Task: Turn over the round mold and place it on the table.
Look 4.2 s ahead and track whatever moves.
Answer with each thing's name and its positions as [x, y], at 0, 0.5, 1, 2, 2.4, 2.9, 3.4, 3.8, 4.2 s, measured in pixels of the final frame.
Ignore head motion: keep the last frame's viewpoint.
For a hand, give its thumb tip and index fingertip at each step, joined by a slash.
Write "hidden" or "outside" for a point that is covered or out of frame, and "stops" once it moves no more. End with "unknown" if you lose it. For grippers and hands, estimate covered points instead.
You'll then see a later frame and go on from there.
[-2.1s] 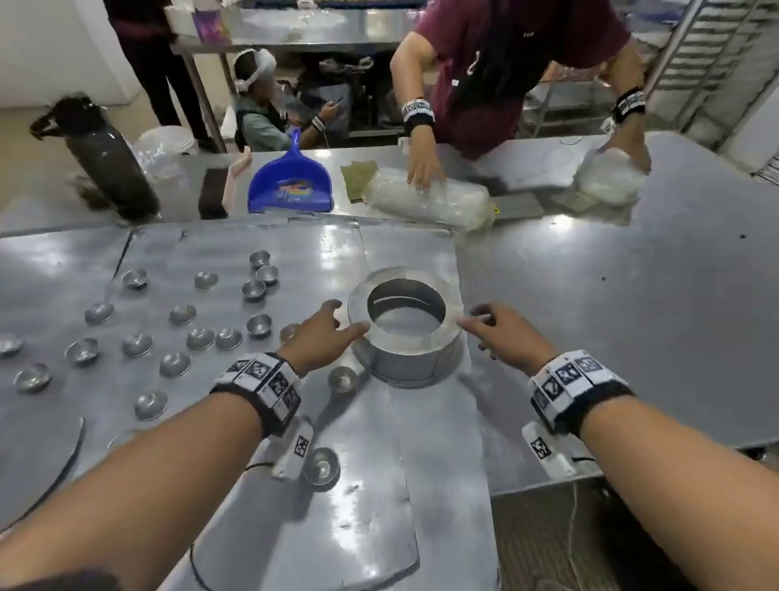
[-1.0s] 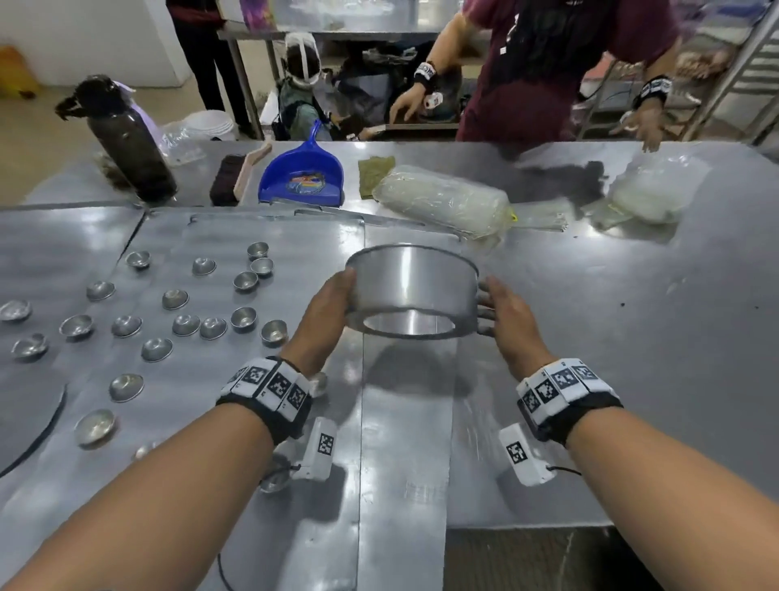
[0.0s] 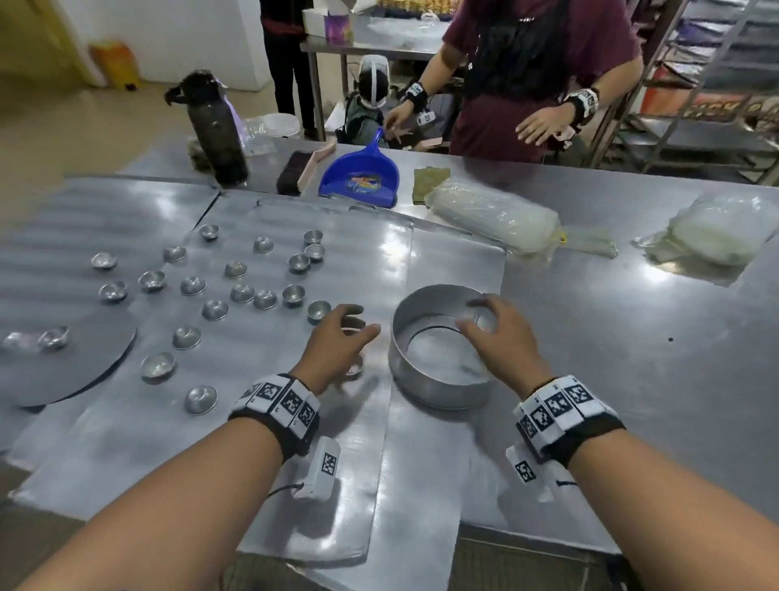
flat round metal disc: [63, 353] [63, 353] [63, 353] [79, 357] [62, 349] [22, 303] [94, 310] [263, 309] [421, 301]
small metal cup: [54, 339] [54, 339] [54, 339] [1, 363] outside stops
left hand: [378, 324]/[364, 310] [71, 338]/[67, 339] [7, 380]/outside outside outside outside [15, 312]/[10, 291] [208, 300]/[205, 278] [366, 280]/[370, 264]
right hand: [459, 320]/[466, 306] [152, 317]/[169, 310] [103, 335]/[137, 316] [107, 338]/[126, 330] [93, 328]/[108, 313] [71, 297]/[81, 295] [143, 292]/[157, 278] [316, 302]/[325, 278] [473, 304]/[479, 285]

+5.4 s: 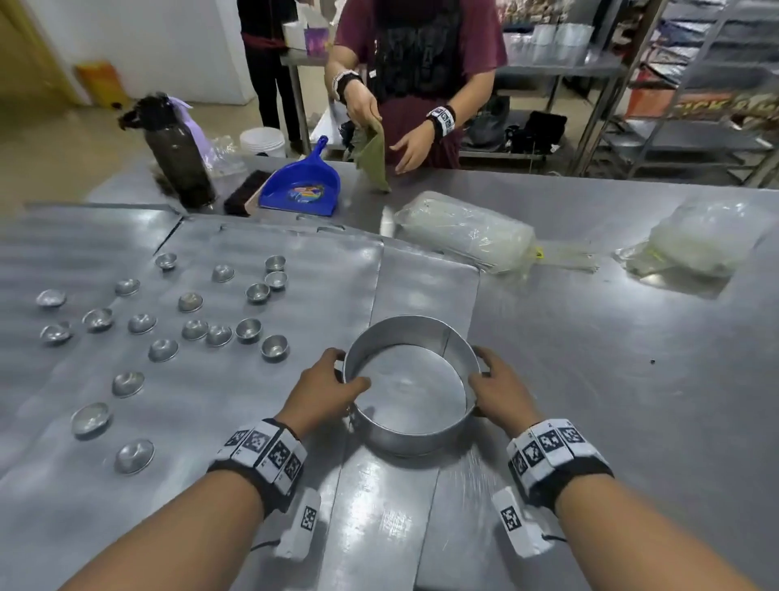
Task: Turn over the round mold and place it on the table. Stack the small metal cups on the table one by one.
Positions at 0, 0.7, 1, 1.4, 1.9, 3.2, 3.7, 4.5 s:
round metal mold ring: [410, 383] [536, 389] [547, 386] stops
flat round metal disc: [410, 390] [539, 395] [548, 392] stops
small metal cup: [237, 443] [237, 443] [237, 443] [237, 443] [237, 443] [234, 426] [205, 421] [207, 423]
small metal cup: [301, 405] [301, 405] [301, 405] [301, 405] hidden [300, 414] [303, 414] [203, 421]
left hand: [369, 380]/[352, 358] [518, 401]/[502, 352] [519, 374]/[499, 349] [512, 373]/[497, 349] [323, 389]/[318, 390] [230, 440]/[241, 415] [193, 430]/[205, 420] [194, 426]/[201, 429]
right hand: [471, 376]/[462, 350] [618, 413]/[621, 389] [613, 405]/[629, 374] [613, 397]/[633, 373] [419, 362]/[424, 350] [284, 434]/[297, 404] [286, 429]/[301, 397] [190, 446]/[217, 392]

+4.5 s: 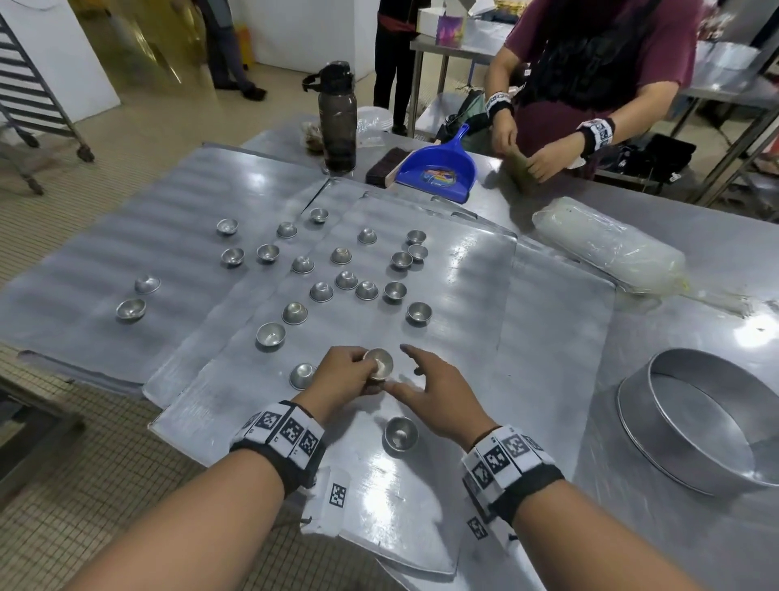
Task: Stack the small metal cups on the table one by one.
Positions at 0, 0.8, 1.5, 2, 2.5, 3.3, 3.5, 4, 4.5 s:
small metal cup: [377, 367] [368, 382] [357, 370] [259, 366] [291, 364] [341, 366] [356, 359] [367, 331] [362, 327]
small metal cup: [377, 364] [367, 380] hidden hidden hidden hidden hidden hidden hidden
small metal cup: [399, 434] [406, 419] [362, 366] [259, 363] [290, 362] [340, 364] [356, 358] hidden hidden
small metal cup: [303, 375] [303, 375] [303, 375] [308, 375] [336, 368] [390, 372] [395, 357] [368, 331] [365, 329]
left hand: [373, 366]/[382, 370] [363, 387]/[374, 386] [356, 354]/[365, 363] [257, 368]/[267, 365] [285, 366]/[295, 361] [338, 368]/[349, 364] [357, 359]/[367, 359] [371, 330]/[374, 334] [362, 329]/[365, 330]
right hand: [386, 382]/[401, 342] [394, 439]/[395, 398] [343, 384]/[356, 343] [292, 388]/[294, 353] [323, 381]/[329, 365] [377, 384]/[384, 357] [383, 371]/[396, 338] [371, 346]/[391, 320] [411, 325]/[416, 310]

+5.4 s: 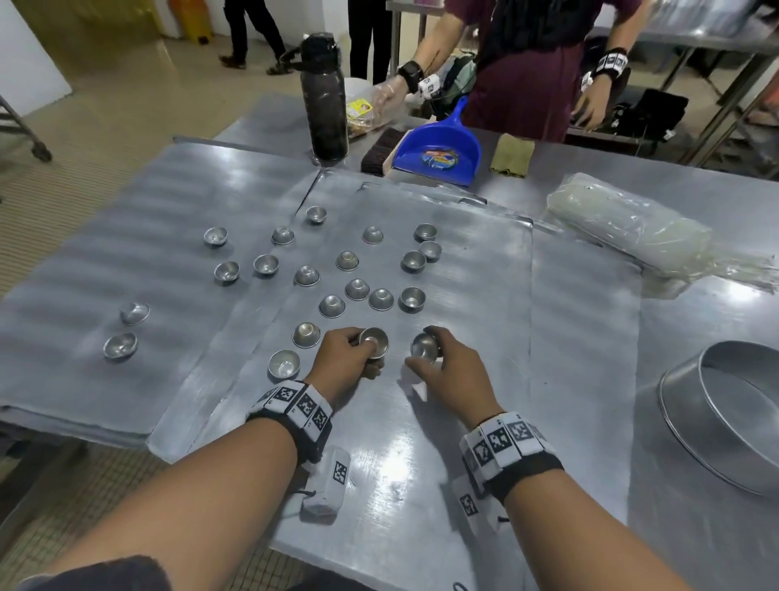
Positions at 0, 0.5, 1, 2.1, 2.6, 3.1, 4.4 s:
small metal cup: [372, 345] [315, 351] [227, 364] [250, 359] [234, 359] [260, 341] [367, 327]
small metal cup: [425, 347] [321, 347] [229, 361] hidden hidden hidden hidden
small metal cup: [284, 364] [284, 364] [285, 364] [254, 355] [235, 357] [261, 340] [368, 325]
small metal cup: [306, 334] [306, 334] [306, 334] [306, 334] [306, 332] [330, 350] [418, 360]
left hand: [372, 346]/[379, 347] [309, 337]/[321, 349] [227, 366]/[236, 364] [244, 350]/[256, 354] [231, 362]/[238, 358] [255, 345]/[266, 342] [363, 329]/[369, 330]
right hand: [409, 358]/[424, 332] [306, 364]/[321, 321] [279, 377]/[282, 344] [239, 380]/[251, 335] [304, 344]/[302, 312] [323, 360]/[331, 354] [400, 367]/[412, 352]

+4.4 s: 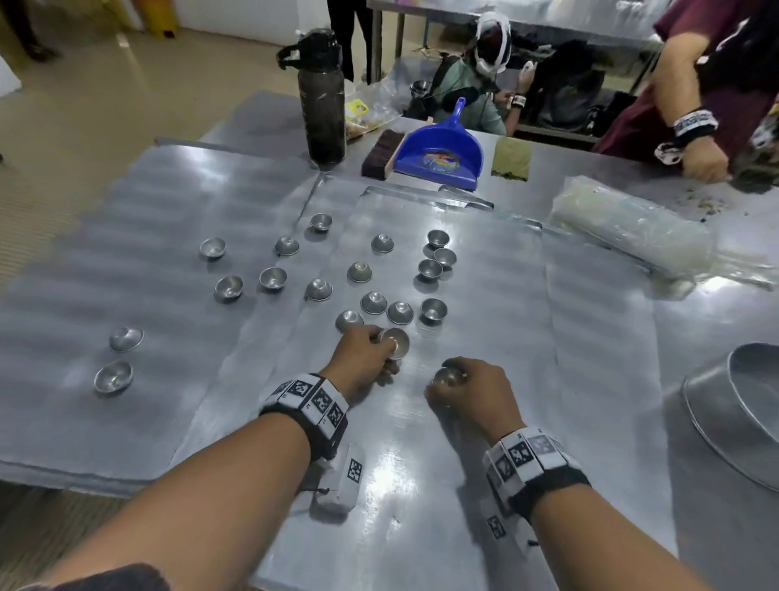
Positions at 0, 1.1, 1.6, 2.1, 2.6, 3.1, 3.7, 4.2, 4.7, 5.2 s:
small metal cup: [393, 345] [387, 337] [386, 331] [389, 338] [392, 337] [390, 334] [364, 339] stops
small metal cup: [448, 378] [392, 335] [386, 328] [389, 337] [392, 335] hidden hidden hidden hidden hidden
small metal cup: [433, 311] [433, 311] [433, 311] [435, 317] [446, 360] [414, 337] [365, 337] stops
small metal cup: [399, 313] [399, 313] [399, 313] [399, 313] [399, 313] [399, 313] [400, 314] [420, 327] [423, 343] [421, 347]
left hand: [390, 347]/[395, 348] [383, 321]/[391, 334] [384, 334]/[387, 340] [386, 340]/[388, 342] [388, 339]/[394, 338] [391, 313]/[401, 332] [364, 339]/[367, 340] stops
right hand: [433, 388]/[442, 369] [375, 345]/[395, 317] [438, 322]/[441, 312] [426, 326]/[424, 326] [432, 366]/[445, 347] [397, 347]/[415, 318] [399, 321]/[407, 294] [412, 332]/[416, 313] [416, 363]/[425, 357] [407, 352]/[423, 329]

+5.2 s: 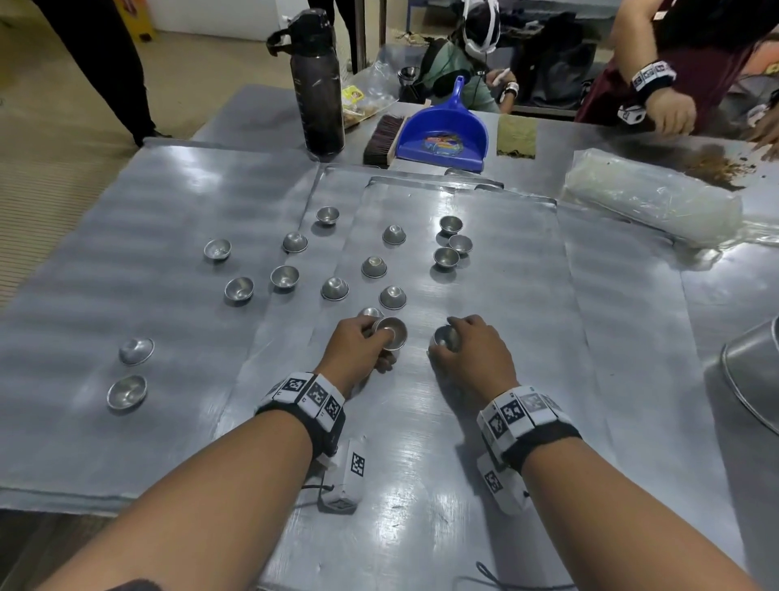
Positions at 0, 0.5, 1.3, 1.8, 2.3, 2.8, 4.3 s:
small metal cup: [389, 334] [411, 317] [432, 293] [434, 297] [435, 296] [438, 289] [436, 259]
small metal cup: [389, 333] [412, 314] hidden hidden hidden hidden hidden
small metal cup: [447, 338] [460, 317] [432, 291] [434, 295] [435, 294] [439, 286] hidden
small metal cup: [446, 258] [446, 258] [446, 258] [445, 256] [469, 283] [472, 278] [436, 257]
left hand: [388, 336]/[393, 337] [408, 318]/[411, 318] [431, 296]/[433, 300] [431, 296]/[434, 299] [432, 296]/[435, 296] [438, 290]/[443, 289] [434, 257]/[439, 255]
right hand: [435, 344]/[447, 319] [440, 327]/[460, 301] [456, 303]/[454, 275] [447, 270]/[443, 261] [462, 293]/[464, 280] [453, 291]/[467, 262] [465, 262]/[470, 246]

